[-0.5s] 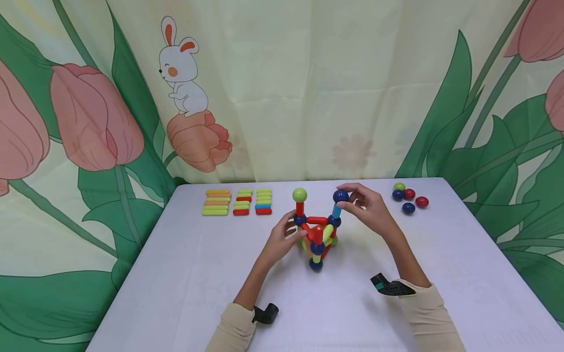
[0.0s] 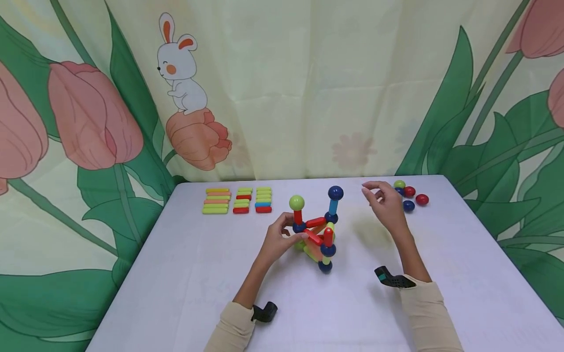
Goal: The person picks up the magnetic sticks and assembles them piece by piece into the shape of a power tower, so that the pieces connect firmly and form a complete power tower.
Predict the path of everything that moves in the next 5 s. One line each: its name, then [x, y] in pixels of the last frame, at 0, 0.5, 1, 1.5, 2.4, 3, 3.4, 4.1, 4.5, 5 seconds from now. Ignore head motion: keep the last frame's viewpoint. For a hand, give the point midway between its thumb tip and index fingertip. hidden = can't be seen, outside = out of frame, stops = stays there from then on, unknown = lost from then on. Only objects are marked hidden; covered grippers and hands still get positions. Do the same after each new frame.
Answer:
dark blue magnetic ball: [336, 193] [313, 184] [300, 184] [294, 194] [291, 202] [291, 206] [290, 210] [290, 210] [290, 207] [291, 204]
dark blue magnetic ball: [409, 206] [409, 204] [391, 209] [361, 200] [331, 207] [333, 205] [332, 204] [332, 204] [333, 208] [333, 213]
long lime green magnetic stick: [215, 210] [215, 210] [215, 210] [215, 210] [215, 210] [215, 210] [215, 210] [217, 211] [215, 216] [244, 220]
left hand: [307, 226] [306, 227] [306, 235] [296, 221] [304, 226] [306, 231] [307, 233] [225, 212] [217, 217] [246, 216]
right hand: [368, 188] [401, 205] [392, 208] [356, 198] [331, 210] [334, 218] [334, 227] [329, 229] [330, 232] [328, 238]

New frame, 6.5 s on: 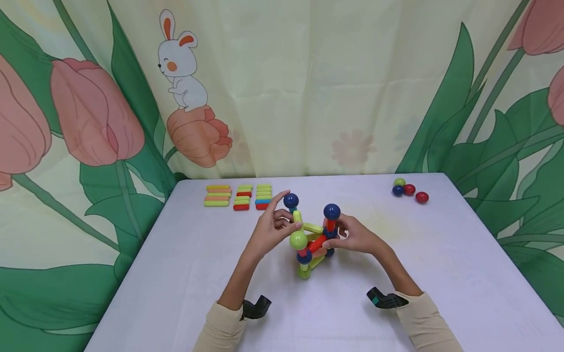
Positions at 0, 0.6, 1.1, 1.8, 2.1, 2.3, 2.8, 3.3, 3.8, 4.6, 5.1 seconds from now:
magnetic stick and ball tower: [312, 240] [311, 238] [309, 232] [308, 226] [308, 225] [307, 224] [306, 222] [308, 231] stops
dark blue magnetic ball: [291, 200] [297, 201] [301, 194] [309, 187] [310, 187] [311, 187] [306, 184] [292, 197] stops
dark blue magnetic ball: [331, 211] [332, 211] [331, 211] [330, 212] [329, 212] [328, 213] [328, 207] [327, 203] [327, 200] [327, 196] [326, 194]
long lime green magnetic stick: [297, 220] [298, 220] [299, 218] [301, 210] [302, 209] [302, 208] [299, 206] [296, 214] stops
long lime green magnetic stick: [216, 203] [216, 203] [216, 203] [219, 208] [230, 199] [241, 190] [260, 180] [289, 180] [303, 197] [309, 203] [310, 206]
left hand: [298, 208] [297, 205] [243, 207] [215, 209] [231, 201] [243, 190] [265, 181] [293, 184] [305, 198] [310, 203] [310, 201]
right hand: [327, 236] [327, 236] [326, 235] [322, 234] [321, 233] [320, 232] [322, 224] [324, 224] [326, 219] stops

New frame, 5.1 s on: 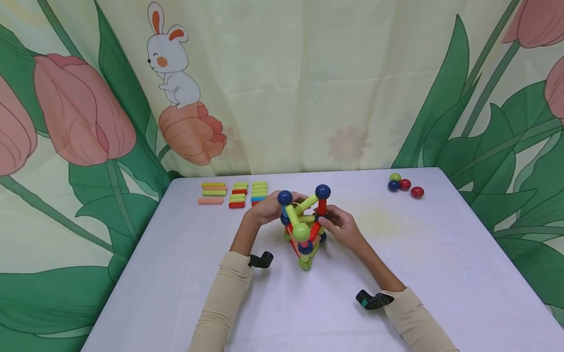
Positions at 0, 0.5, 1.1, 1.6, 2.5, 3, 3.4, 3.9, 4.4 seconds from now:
magnetic stick and ball tower: [304, 229] [307, 228] [308, 216] [310, 214] [298, 218] [298, 217] stops
dark blue magnetic ball: [285, 198] [290, 194] [307, 178] [321, 178] [315, 192] [315, 192] [316, 192] [319, 196] [321, 197]
dark blue magnetic ball: [323, 192] [328, 196] [335, 201] [331, 208] [292, 220] [292, 220] [292, 220] [291, 221] [285, 214]
long lime green magnetic stick: [292, 215] [293, 212] [300, 202] [306, 197] [297, 200] [297, 200] [298, 200] [303, 201] [305, 199]
long lime green magnetic stick: [306, 204] [309, 205] [319, 201] [320, 209] [306, 218] stops
long pink magnetic stick: [210, 201] [210, 201] [212, 201] [214, 210] [280, 210] [282, 209] [284, 209] [291, 204] [293, 200]
left hand: [306, 198] [258, 189] [216, 204] [217, 210] [281, 207] [280, 193] [287, 191] [291, 189] [251, 201]

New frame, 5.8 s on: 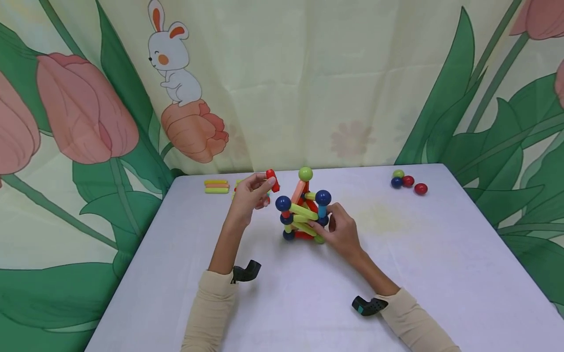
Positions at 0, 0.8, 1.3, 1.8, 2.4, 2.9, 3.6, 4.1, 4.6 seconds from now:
short red magnetic stick: [273, 181] [293, 181] [296, 183] [295, 185] [294, 185] [295, 185] [295, 183] stops
short red magnetic stick: [263, 201] [263, 201] [263, 201] [263, 201] [263, 202] [270, 185] [289, 190] [302, 195] [305, 198]
left hand: [276, 180] [298, 186] [301, 185] [271, 182] [266, 205] [275, 188] [296, 186] [306, 195] [303, 195]

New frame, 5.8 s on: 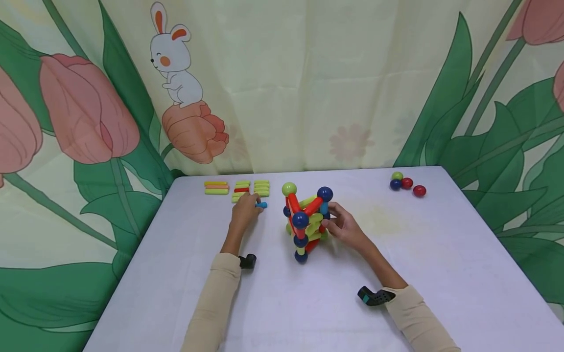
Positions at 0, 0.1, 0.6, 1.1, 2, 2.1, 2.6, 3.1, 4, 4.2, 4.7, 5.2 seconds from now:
dark blue magnetic ball: [300, 220] [301, 219] [303, 219] [303, 219] [303, 220] [303, 220] [302, 221] [294, 220] [289, 218] [290, 218] [289, 219] [287, 214]
short light blue magnetic stick: [262, 204] [262, 200] [283, 167] [302, 182] [306, 194] [305, 194] [304, 192] [306, 193] stops
short lime green magnetic stick: [235, 199] [235, 199] [235, 199] [235, 199] [235, 199] [235, 199] [235, 199] [235, 199] [248, 196] [270, 177] [288, 175] [292, 171]
left hand: [264, 207] [266, 204] [288, 168] [305, 182] [308, 192] [309, 190] [293, 172] [272, 197] [260, 195] [274, 177] [293, 176] [276, 182]

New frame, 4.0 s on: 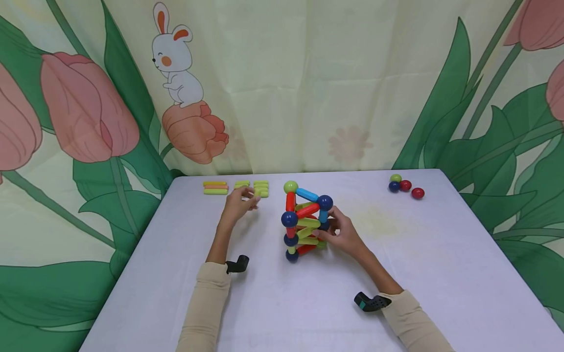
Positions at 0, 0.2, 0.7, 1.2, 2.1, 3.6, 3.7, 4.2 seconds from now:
dark blue magnetic ball: [289, 219] [289, 219] [289, 220] [287, 215] [287, 201] stops
short red magnetic stick: [290, 201] [290, 201] [291, 202] [291, 199] [298, 189] stops
short lime green magnetic stick: [248, 197] [271, 177] [290, 175] [294, 172] [308, 164] stops
short lime green magnetic stick: [262, 195] [262, 195] hidden hidden [263, 195] [289, 188] stops
left hand: [260, 195] [275, 178] [293, 176] [276, 182] [266, 199] [292, 191] [292, 191] [283, 184]

